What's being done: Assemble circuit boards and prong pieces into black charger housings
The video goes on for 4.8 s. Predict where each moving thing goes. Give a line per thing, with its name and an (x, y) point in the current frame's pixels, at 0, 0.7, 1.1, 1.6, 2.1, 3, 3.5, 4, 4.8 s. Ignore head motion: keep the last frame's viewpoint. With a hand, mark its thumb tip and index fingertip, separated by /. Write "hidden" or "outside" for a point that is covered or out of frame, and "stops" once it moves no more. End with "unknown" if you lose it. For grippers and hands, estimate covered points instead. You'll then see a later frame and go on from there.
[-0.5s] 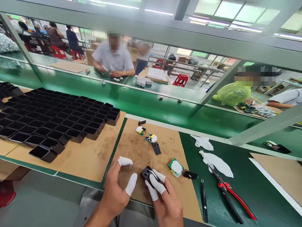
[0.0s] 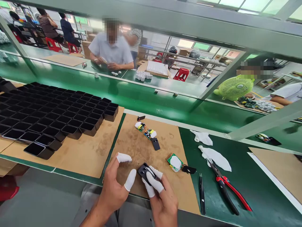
black charger housing with prong piece: (146, 174) (146, 177) (145, 177) (141, 180) (128, 191) (152, 180) (143, 179) (139, 180) (157, 176)
left hand: (131, 168)/(130, 162) (138, 178)/(141, 166) (137, 180)/(144, 165) (142, 185)/(146, 167) (137, 189)/(129, 169) (118, 161)/(114, 150) (118, 157)/(114, 148) stops
right hand: (150, 186)/(147, 175) (147, 181)/(146, 170) (148, 181)/(147, 171) (150, 179)/(147, 172) (140, 193)/(140, 182) (153, 193)/(153, 184) (146, 193)/(138, 182) (144, 193)/(136, 183) (166, 181)/(160, 170)

